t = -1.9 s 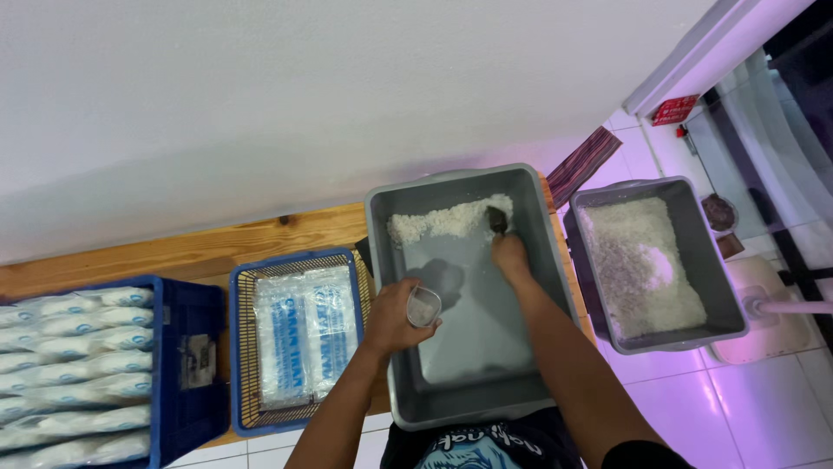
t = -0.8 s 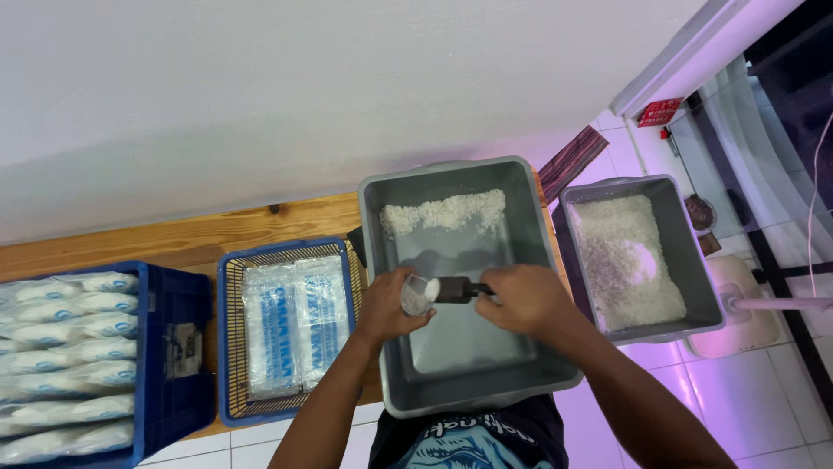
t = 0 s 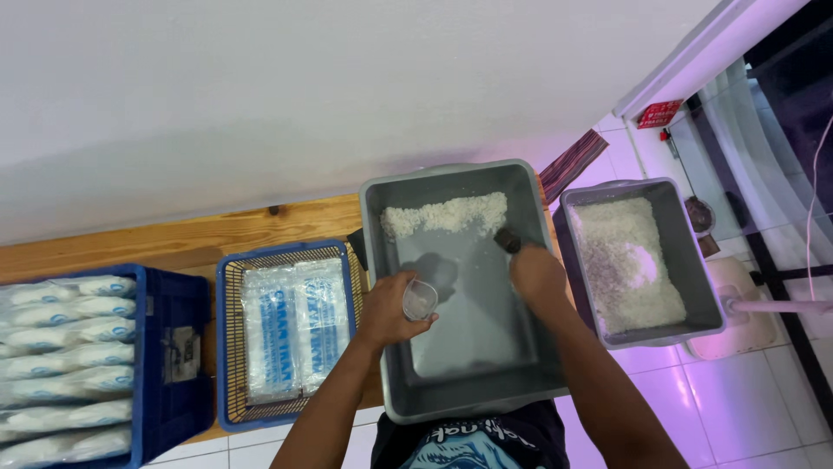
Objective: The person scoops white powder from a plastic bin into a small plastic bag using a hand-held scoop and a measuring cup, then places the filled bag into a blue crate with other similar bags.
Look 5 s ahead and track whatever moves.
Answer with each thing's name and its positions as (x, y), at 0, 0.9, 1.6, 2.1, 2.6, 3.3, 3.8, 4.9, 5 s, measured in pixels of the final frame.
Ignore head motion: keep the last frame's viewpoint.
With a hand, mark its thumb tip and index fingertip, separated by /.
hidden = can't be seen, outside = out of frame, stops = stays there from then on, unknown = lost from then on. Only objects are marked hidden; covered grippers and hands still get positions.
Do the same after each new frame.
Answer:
dark hand scoop: (509, 242) (424, 222) (410, 230) (446, 236) (449, 287) (464, 279) (399, 238) (441, 290) (434, 292)
right hand: (520, 259)/(527, 265) (440, 233)/(442, 235) (427, 242)/(432, 243) (467, 242)/(467, 239) (468, 287)/(484, 281) (482, 287)/(490, 288) (407, 251)/(416, 259) (454, 297)/(473, 287) (449, 302)/(468, 292)

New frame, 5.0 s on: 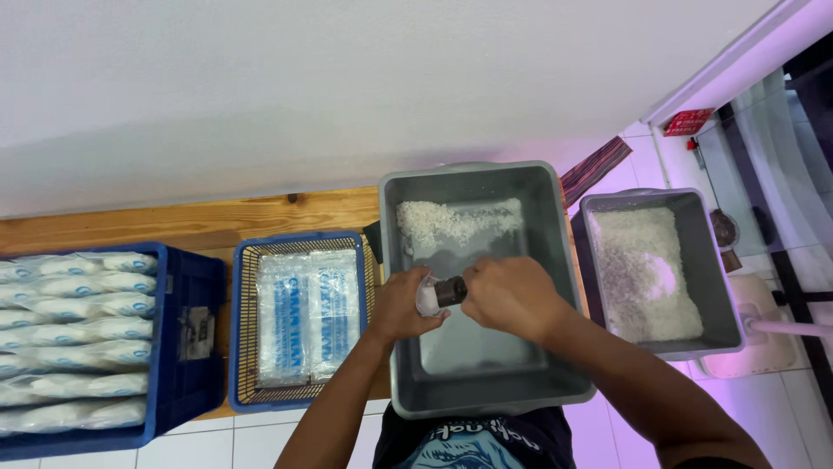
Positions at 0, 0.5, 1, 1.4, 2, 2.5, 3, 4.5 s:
dark hand scoop: (450, 290) (484, 261) (419, 221) (454, 230) (459, 286) (496, 244) (461, 216) (458, 286)
right hand: (465, 302)/(485, 293) (499, 269)/(511, 273) (434, 235)/(441, 231) (476, 240)/(475, 236) (470, 291)/(496, 289) (522, 254)/(527, 248) (478, 221)/(483, 219) (474, 294)/(490, 284)

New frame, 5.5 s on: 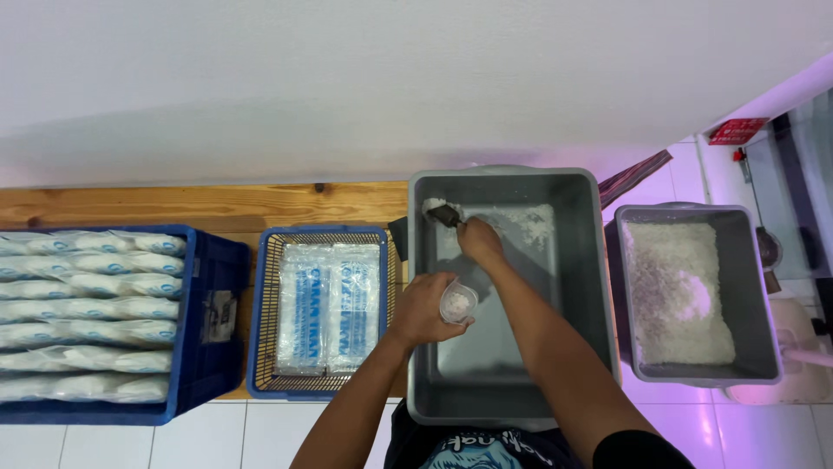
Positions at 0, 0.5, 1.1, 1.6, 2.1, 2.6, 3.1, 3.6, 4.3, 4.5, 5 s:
dark hand scoop: (445, 215) (485, 235) (484, 296) (528, 278) (561, 269) (536, 216) (553, 234) (506, 224) (545, 249) (476, 240) (497, 233)
left hand: (466, 326)/(456, 278) (468, 325)/(455, 276) (468, 326)/(455, 278) (460, 323)/(451, 282) (457, 325)/(444, 293) stops
right hand: (460, 224)/(467, 229) (508, 244)/(506, 241) (501, 298)/(524, 301) (556, 291)/(566, 291) (564, 295)/(580, 284) (535, 239)/(538, 237) (554, 254)/(565, 246) (515, 244)/(519, 239) (542, 268)/(546, 267) (483, 262)/(484, 253) (509, 257)/(511, 243)

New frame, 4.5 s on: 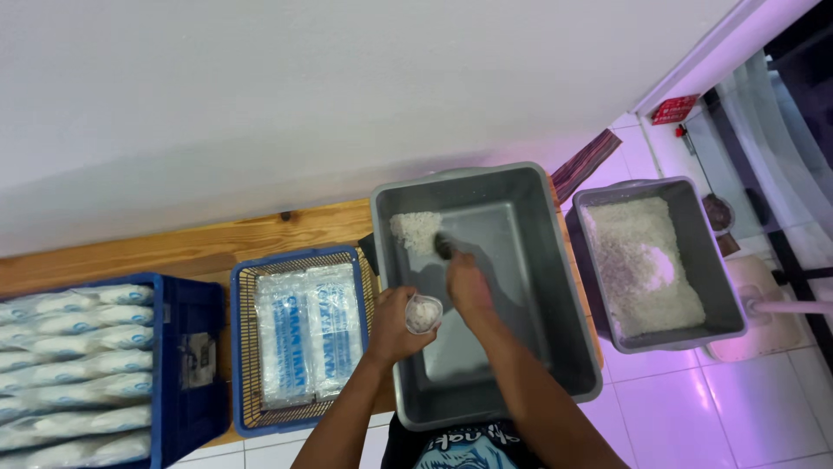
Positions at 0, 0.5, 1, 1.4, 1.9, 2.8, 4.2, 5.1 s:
dark hand scoop: (445, 246) (464, 237) (481, 247) (501, 277) (439, 272) (480, 257) (451, 295) (452, 223)
right hand: (455, 267)/(454, 257) (478, 258)/(479, 244) (485, 269)/(492, 259) (492, 306)/(495, 301) (466, 280)/(457, 269) (502, 265)/(506, 265) (473, 285)/(484, 281) (471, 229)/(474, 227)

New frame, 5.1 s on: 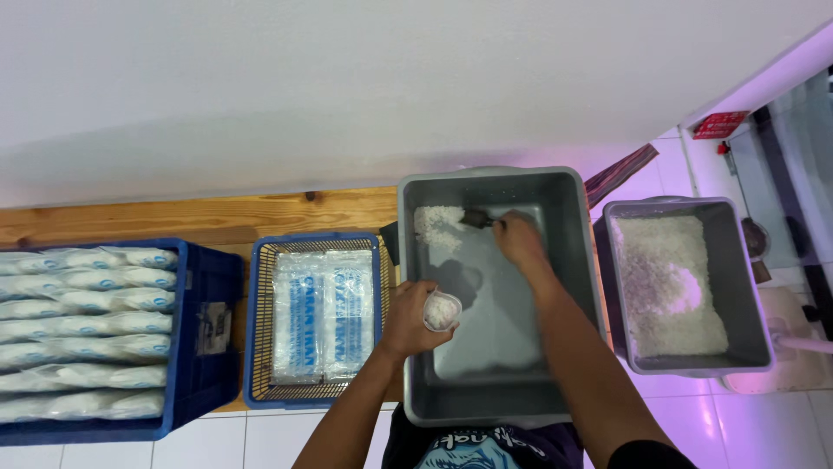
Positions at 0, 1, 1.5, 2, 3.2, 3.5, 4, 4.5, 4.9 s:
dark hand scoop: (478, 219) (469, 298) (526, 279) (526, 316) (531, 328) stops
clear plastic bag with blue print: (441, 311) (440, 310) (441, 307) (441, 306) (497, 319) (486, 317) (495, 330) (499, 335) (509, 347)
left hand: (451, 331)/(435, 290) (452, 326)/(436, 286) (452, 328)/(436, 284) (451, 326)/(434, 283) (521, 354)/(510, 316) (515, 344)/(501, 311) (522, 363)/(508, 328) (526, 366)/(513, 333) (526, 359)/(511, 320)
right hand: (496, 227)/(500, 225) (488, 292)/(503, 287) (546, 298)/(556, 292) (542, 357)/(544, 342) (502, 376)/(496, 364) (495, 385)/(497, 371) (503, 375)/(504, 373) (502, 370)/(493, 363) (543, 330)/(532, 307)

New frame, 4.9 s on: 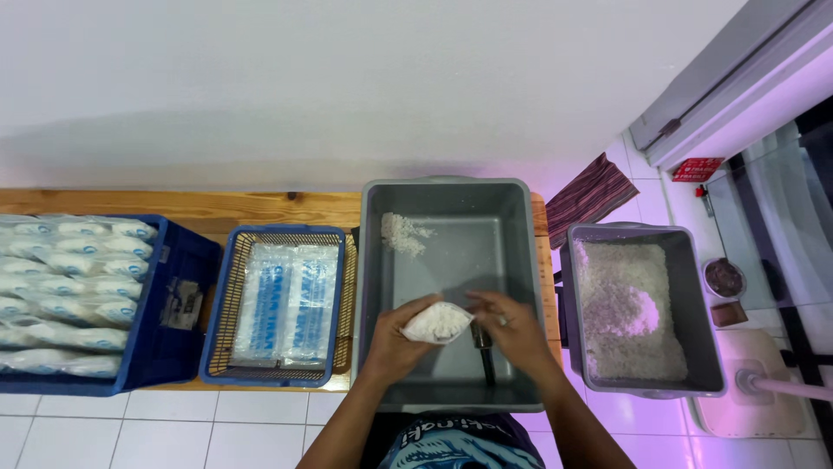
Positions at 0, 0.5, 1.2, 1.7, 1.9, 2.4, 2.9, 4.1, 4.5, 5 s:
clear plastic bag with blue print: (437, 323) (437, 333) (374, 338) (202, 351) (150, 360) (100, 360) outside outside outside outside
left hand: (451, 335)/(441, 299) (449, 345)/(447, 308) (400, 361)/(391, 314) (213, 363)/(212, 339) (158, 363)/(148, 346) (65, 358)/(60, 355) outside outside outside outside
right hand: (475, 314)/(468, 293) (454, 357)/(447, 322) (404, 334)/(399, 336) (232, 344)/(231, 353) (181, 350)/(171, 358) (140, 363)/(150, 336) outside outside outside outside

